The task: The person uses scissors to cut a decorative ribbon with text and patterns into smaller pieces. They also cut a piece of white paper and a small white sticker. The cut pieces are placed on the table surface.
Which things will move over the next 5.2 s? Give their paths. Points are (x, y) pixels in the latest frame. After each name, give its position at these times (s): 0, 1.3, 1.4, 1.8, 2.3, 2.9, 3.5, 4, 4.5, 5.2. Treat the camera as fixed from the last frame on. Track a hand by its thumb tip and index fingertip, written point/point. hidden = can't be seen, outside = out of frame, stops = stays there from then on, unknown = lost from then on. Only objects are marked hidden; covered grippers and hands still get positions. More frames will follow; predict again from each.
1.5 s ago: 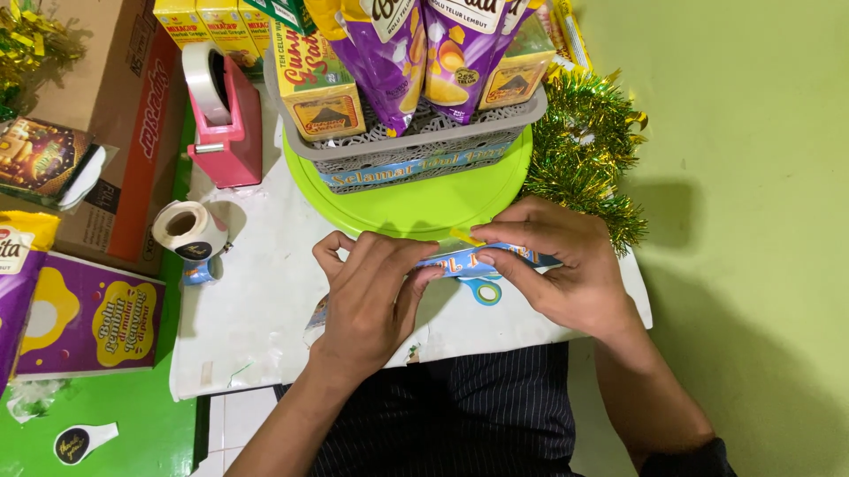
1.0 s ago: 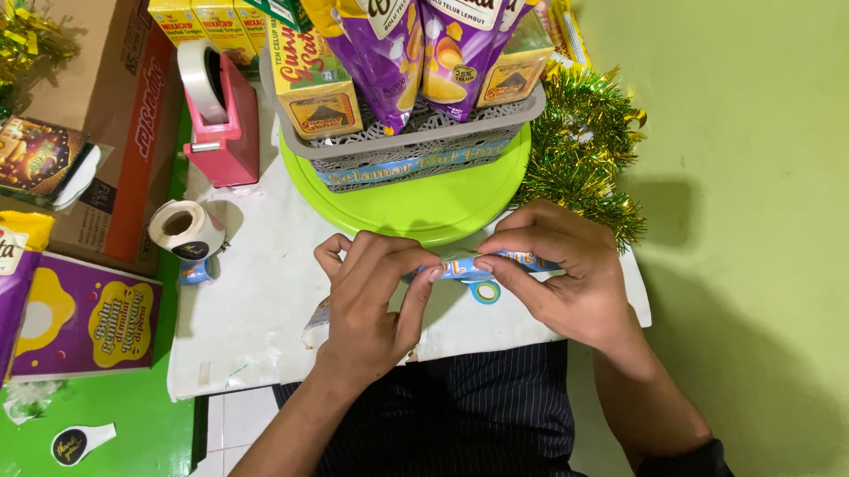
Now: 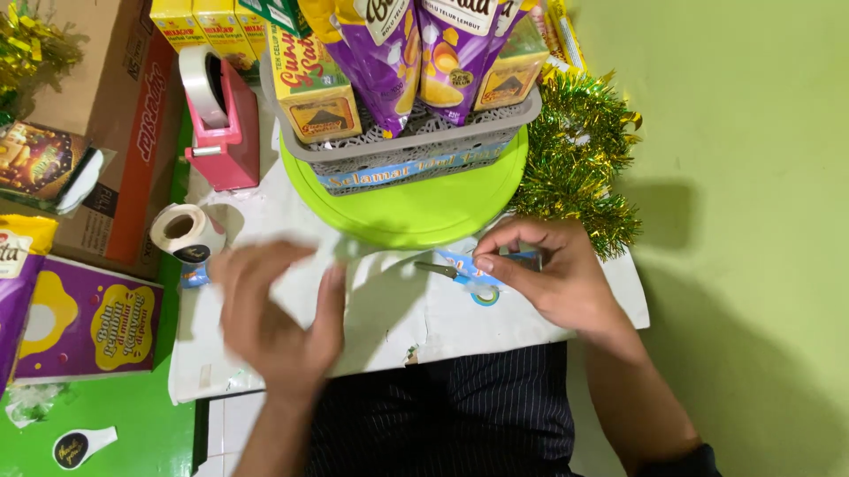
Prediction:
blue greeting ribbon with orange lettering: (459, 264) (385, 293) (381, 295) (380, 297) (387, 293) (397, 286) (397, 281) (396, 271) (367, 209) (402, 244)
blue-handled scissors: (464, 278) (464, 278) (464, 278) (466, 268) (532, 273) (456, 311) (452, 315) (452, 303) (416, 225) (418, 201)
left hand: (335, 262)/(305, 257) (422, 299)/(418, 293) (410, 299)/(405, 292) (408, 300)/(404, 289) (429, 313)/(412, 284) (436, 311)/(410, 297) (433, 310)/(398, 291) (430, 299)/(395, 275) (392, 219)/(359, 206) (442, 269)/(403, 249)
right hand: (478, 260)/(479, 257) (502, 268)/(500, 272) (506, 275)/(492, 268) (486, 301)/(485, 277) (582, 309)/(563, 281) (517, 369)/(499, 321) (504, 378)/(491, 330) (498, 361)/(485, 316) (478, 292)/(459, 259) (511, 328)/(484, 264)

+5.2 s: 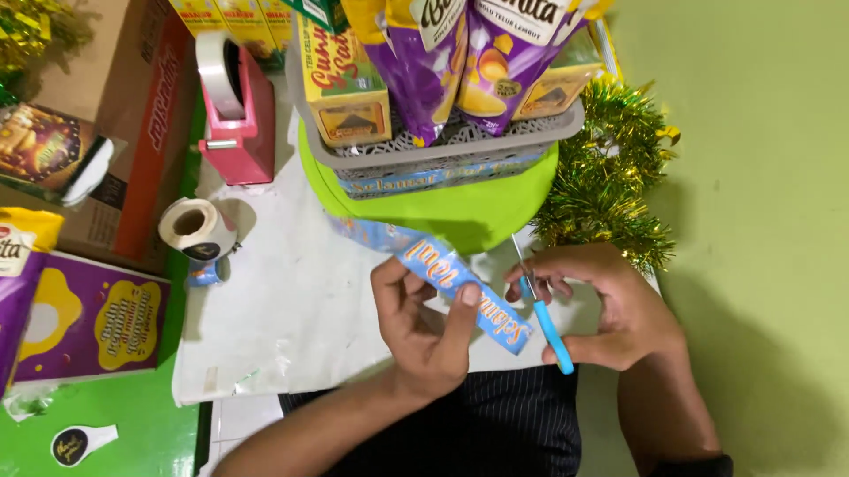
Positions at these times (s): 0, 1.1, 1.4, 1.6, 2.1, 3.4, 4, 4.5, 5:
blue greeting ribbon with orange lettering: (427, 261) (439, 45) (434, 49) (438, 49) (430, 44) (439, 75) (448, 69) (436, 83) (444, 92)
blue-handled scissors: (536, 298) (518, 170) (508, 166) (507, 171) (500, 173) (512, 192) (505, 186) (502, 202) (505, 202)
left hand: (469, 291)/(428, 266) (474, 83)/(437, 93) (468, 86)/(434, 96) (470, 88)/(433, 101) (461, 86)/(424, 100) (474, 121)/(443, 118) (468, 124)/(449, 93) (453, 115)/(424, 128) (463, 128)/(441, 124)
right hand: (539, 358)/(512, 287) (539, 233)/(517, 150) (524, 221)/(503, 152) (522, 227)/(499, 164) (512, 227)/(496, 156) (516, 241)/(512, 197) (524, 236)/(511, 187) (521, 241)/(507, 209) (513, 246)/(503, 222)

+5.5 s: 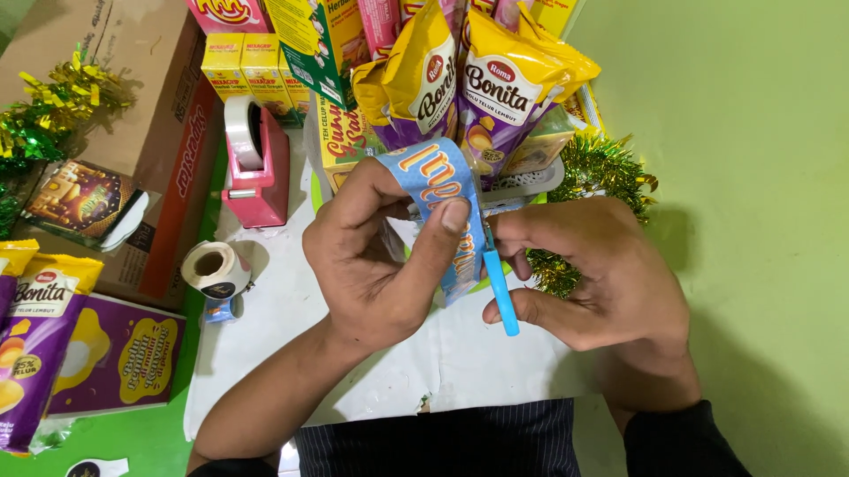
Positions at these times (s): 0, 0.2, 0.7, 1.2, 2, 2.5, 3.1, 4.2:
blue greeting ribbon with orange lettering: (435, 175) (434, 179) (421, 174) (429, 185) (436, 192) (442, 194) (452, 197) (459, 195)
blue-handled scissors: (491, 254) (489, 257) (486, 266) (491, 270) (496, 274) (497, 272) (500, 264) (501, 246)
left hand: (452, 205)/(438, 194) (426, 220)/(430, 186) (429, 198)/(421, 182) (442, 211)/(429, 196) (450, 222)/(442, 203) (456, 224)/(447, 206) (465, 223)/(454, 220) (471, 214)/(460, 212)
right hand: (497, 295)/(497, 262) (499, 299)/(496, 260) (500, 310)/(488, 270) (496, 309)/(499, 287) (486, 342)/(504, 294) (483, 333)/(501, 301) (498, 314)/(499, 276) (486, 311)/(490, 257)

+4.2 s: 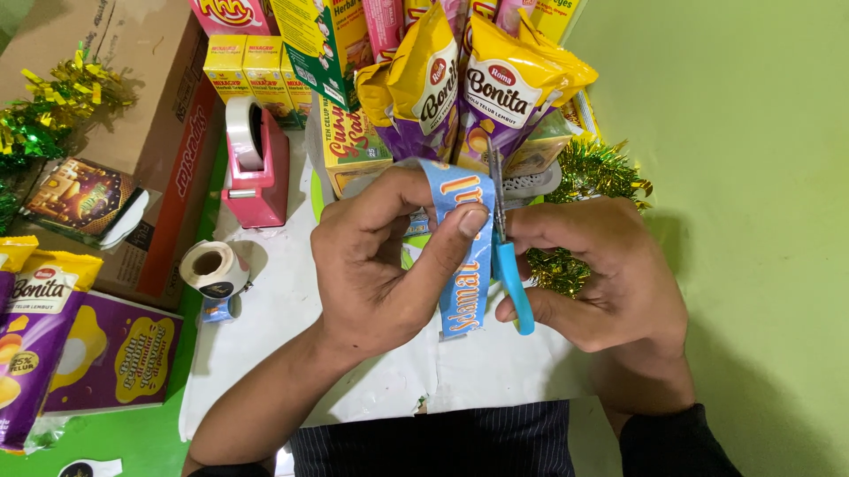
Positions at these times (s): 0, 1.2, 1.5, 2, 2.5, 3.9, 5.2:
blue greeting ribbon with orange lettering: (462, 193) (512, 200) (538, 184) (526, 168) (546, 157) (538, 169) (500, 178)
blue-handled scissors: (501, 244) (591, 161) (630, 137) (611, 148) (635, 142) (623, 167) (616, 132)
left hand: (473, 212)/(462, 210) (489, 259)/(508, 190) (498, 257)/(503, 197) (530, 266)/(496, 178) (478, 204)/(484, 156) (509, 227)/(504, 211) (503, 224)/(496, 213)
right hand: (486, 308)/(491, 255) (520, 230)/(555, 171) (552, 197)/(611, 156) (526, 201)/(579, 156) (543, 198)/(598, 142) (538, 219)/(589, 166) (545, 191)/(597, 152)

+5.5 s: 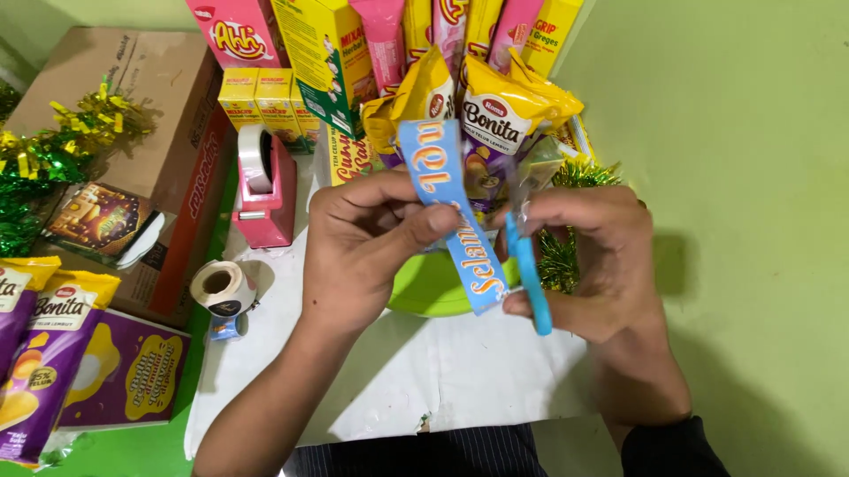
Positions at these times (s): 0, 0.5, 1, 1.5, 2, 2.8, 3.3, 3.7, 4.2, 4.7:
blue greeting ribbon with orange lettering: (434, 166) (400, 162) (401, 164) (423, 187) (436, 180) (428, 177) (437, 182) (450, 182) (481, 162) (509, 184)
blue-handled scissors: (519, 241) (478, 276) (463, 267) (450, 238) (470, 217) (470, 220) (478, 206) (483, 214) (482, 220) (516, 250)
left hand: (451, 216)/(447, 205) (416, 205)/(422, 201) (416, 210)/(426, 199) (434, 221)/(432, 197) (405, 229)/(436, 176) (414, 204)/(434, 178) (416, 217)/(438, 176) (426, 223)/(440, 187) (442, 241)/(453, 212) (452, 245)/(473, 199)
right hand: (500, 305)/(514, 222) (477, 347)/(476, 280) (450, 316)/(455, 261) (447, 273)/(477, 227) (471, 243)/(490, 200) (465, 239)/(484, 195) (473, 232)/(501, 183) (480, 236)/(503, 194) (481, 238)/(505, 195) (477, 277)/(526, 217)

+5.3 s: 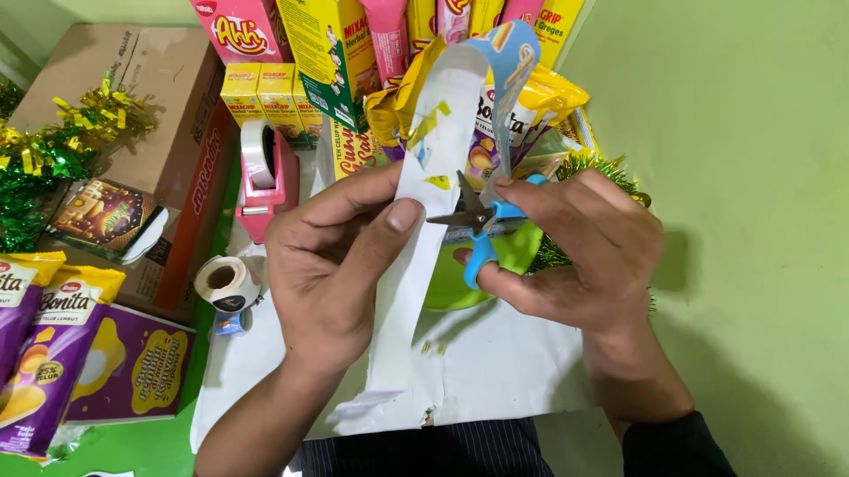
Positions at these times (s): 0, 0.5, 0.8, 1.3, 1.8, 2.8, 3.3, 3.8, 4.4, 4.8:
blue greeting ribbon with orange lettering: (432, 172) (438, 179) (444, 179) (450, 180) (463, 182) (475, 176) (491, 186) (488, 182) (496, 189) (498, 174)
blue-handled scissors: (479, 217) (491, 207) (495, 207) (498, 206) (491, 213) (494, 217) (505, 241) (476, 245) (484, 245) (486, 238)
left hand: (408, 211)/(413, 168) (419, 221)/(419, 176) (425, 219)/(425, 181) (427, 218)/(429, 178) (432, 229)/(449, 186) (445, 237)/(459, 197) (447, 248)/(460, 207) (453, 254)/(456, 206) (463, 270)/(464, 230) (452, 258)/(462, 213)
right hand: (470, 241)/(506, 191) (487, 223)/(516, 183) (492, 234)/(519, 188) (489, 234)/(518, 187) (484, 236)/(521, 193) (481, 242)/(509, 202) (474, 257)/(506, 226) (453, 290)/(498, 228) (465, 284)/(511, 236) (453, 282)/(503, 232)

